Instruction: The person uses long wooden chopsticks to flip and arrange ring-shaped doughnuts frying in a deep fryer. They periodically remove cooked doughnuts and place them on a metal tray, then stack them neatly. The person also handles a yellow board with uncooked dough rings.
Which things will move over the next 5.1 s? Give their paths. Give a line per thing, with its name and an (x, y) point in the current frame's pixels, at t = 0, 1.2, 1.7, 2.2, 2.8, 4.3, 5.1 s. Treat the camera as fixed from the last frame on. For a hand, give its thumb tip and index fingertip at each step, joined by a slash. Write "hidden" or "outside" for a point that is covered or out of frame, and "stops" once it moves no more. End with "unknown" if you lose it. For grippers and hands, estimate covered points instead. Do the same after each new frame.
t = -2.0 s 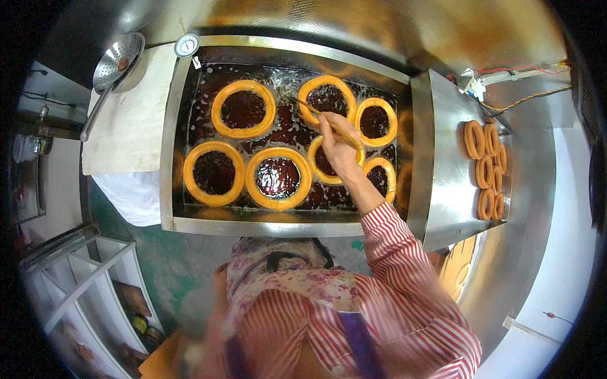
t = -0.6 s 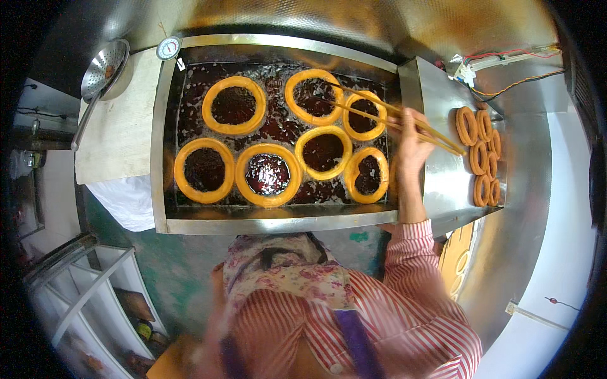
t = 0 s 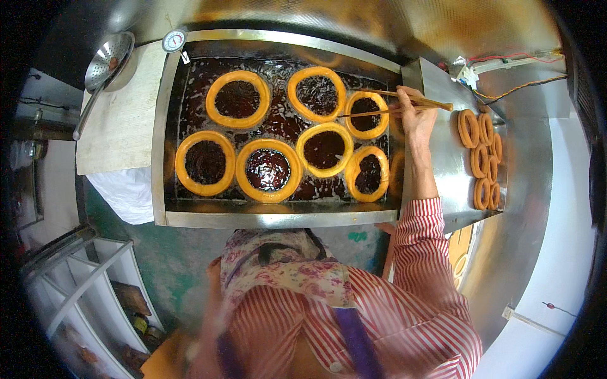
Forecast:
long wooden chopsticks: (398, 102) (378, 94) (361, 90) (344, 80) (372, 82) (350, 94) (339, 109)
large golden ring doughnut: (317, 94) (317, 94) (317, 94) (317, 94) (317, 94) (317, 94) (260, 98)
right hand: (402, 92)/(401, 89) (375, 83)/(375, 83) (357, 81)/(358, 81) (339, 72)/(338, 71) (377, 70)/(375, 70) (349, 81)/(349, 81) (334, 95)/(335, 98)

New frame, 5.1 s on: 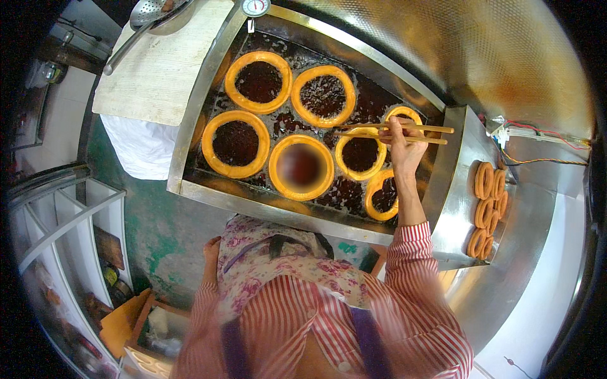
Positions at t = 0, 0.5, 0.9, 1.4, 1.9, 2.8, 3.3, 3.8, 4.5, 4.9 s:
long wooden chopsticks: (394, 133) (397, 128) (389, 123) (397, 121) (399, 114) (356, 137) (359, 138) (362, 117) (410, 199) (383, 187)
large golden ring doughnut: (323, 96) (324, 89) (324, 89) (324, 89) (324, 89) (323, 89) (333, 88) (336, 95) stops
left hand: (219, 240)/(219, 237) (219, 240)/(219, 236) (219, 243)/(219, 240) (218, 242)/(218, 239) (216, 241)/(216, 238) (220, 241)/(219, 239) (218, 240)/(217, 237) (218, 239)/(217, 237) (216, 231)/(215, 225) (211, 231)/(211, 225)
right hand: (394, 118)/(392, 121) (402, 116)/(399, 117) (396, 111)/(394, 113) (400, 109)/(399, 110) (403, 103)/(402, 104) (348, 128)/(347, 123) (345, 128)/(347, 123) (357, 112)/(356, 108) (423, 199)/(420, 198) (399, 193)/(392, 192)

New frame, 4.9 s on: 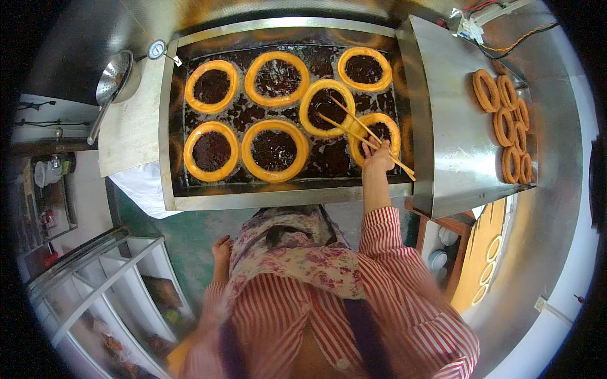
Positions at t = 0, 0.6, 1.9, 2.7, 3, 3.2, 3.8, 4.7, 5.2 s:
long wooden chopsticks: (368, 138) (387, 143) (372, 138) (399, 186) (404, 158) (391, 136) (421, 141) (413, 205) (408, 181)
left hand: (229, 239)/(229, 234) (225, 229)/(225, 224) (225, 234)/(224, 229) (230, 222)/(231, 217) (226, 225)/(227, 221) (227, 224)/(227, 219) (227, 226)/(227, 223) stops
right hand: (388, 139)/(381, 140) (409, 141)/(404, 141) (396, 150)/(391, 148) (414, 185)/(413, 183) (425, 156)/(424, 153) (400, 128)/(400, 127) (443, 146)/(442, 143) (418, 199)/(417, 197) (433, 197)/(434, 193)

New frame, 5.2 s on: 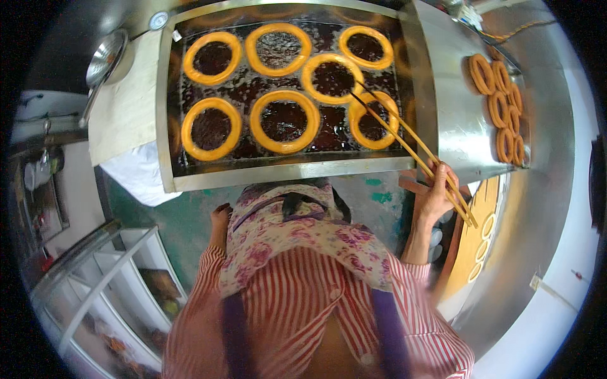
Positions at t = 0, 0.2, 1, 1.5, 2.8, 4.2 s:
long wooden chopsticks: (417, 152) (382, 144) (292, 131) (316, 223) (325, 257) (327, 275)
left hand: (228, 208)/(229, 204) (230, 207)/(231, 202) (259, 264)/(256, 261) (222, 241)/(220, 236) (233, 253)/(234, 251) (209, 223)/(209, 222)
right hand: (442, 168)/(442, 164) (418, 153)/(416, 149) (322, 112)/(319, 110) (322, 205)/(321, 198) (325, 230)/(325, 222) (314, 242)/(316, 237)

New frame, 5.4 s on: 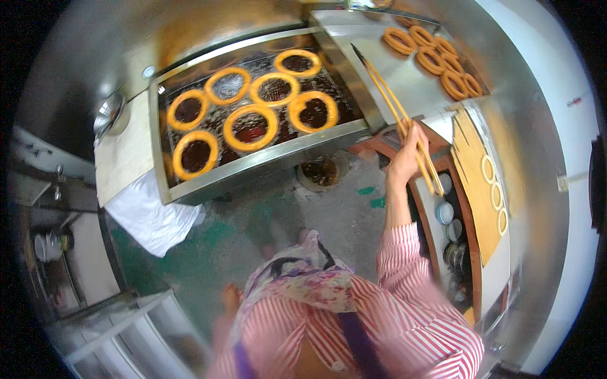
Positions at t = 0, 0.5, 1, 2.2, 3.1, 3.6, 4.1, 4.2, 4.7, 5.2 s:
long wooden chopsticks: (400, 118) (382, 120) (360, 100) (274, 70) stops
chipped yellow board with three dough rings: (480, 185) (480, 185) (480, 185) (480, 185) (488, 217) (501, 263) (479, 313) (477, 316) (474, 326) (481, 320)
left hand: (236, 286)/(234, 283) (239, 249)/(239, 246) (266, 216)/(266, 216) (451, 193)/(446, 191) (469, 183)/(466, 185) (481, 212)/(479, 212) (479, 260)/(477, 258) (480, 262)/(477, 261) (476, 283)/(473, 281) (476, 282)/(472, 281)
right hand: (409, 129)/(409, 126) (409, 119)/(408, 126) (394, 140)/(391, 139) (449, 279)/(448, 277) (484, 248)/(482, 249) (488, 298)/(486, 300) (437, 347)/(433, 347) (431, 347)/(427, 347) (422, 347)/(419, 346) (433, 317)/(431, 316)

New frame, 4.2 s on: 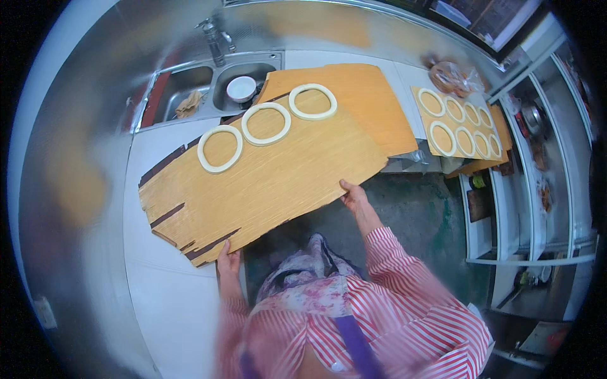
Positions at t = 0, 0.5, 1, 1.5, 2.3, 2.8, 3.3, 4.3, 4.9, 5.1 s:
chipped yellow board with three dough rings: (264, 172) (272, 153) (258, 153) (258, 153) (258, 153) (266, 137) (262, 120) (272, 103) stops
plain orange wooden board: (356, 99) (356, 99) (356, 99) (356, 99) (356, 99) (356, 99) (329, 70) (234, 174) (185, 262) (184, 291)
left hand: (226, 241)/(225, 238) (233, 202)/(233, 202) (236, 210)/(237, 207) (296, 335)/(299, 335) (328, 337)/(328, 336) (250, 250)/(248, 248) (260, 180)/(263, 179) (204, 239)/(202, 240) (210, 346)/(211, 348) (227, 358)/(229, 360)
right hand: (341, 181)/(341, 178) (351, 193)/(349, 191) (324, 229)/(322, 228) (278, 239)/(283, 240) (272, 277)/(271, 275) (300, 174)/(298, 178) (308, 159)/(306, 156) (329, 123)/(330, 119) (335, 125)/(331, 129) (324, 132)/(325, 134)

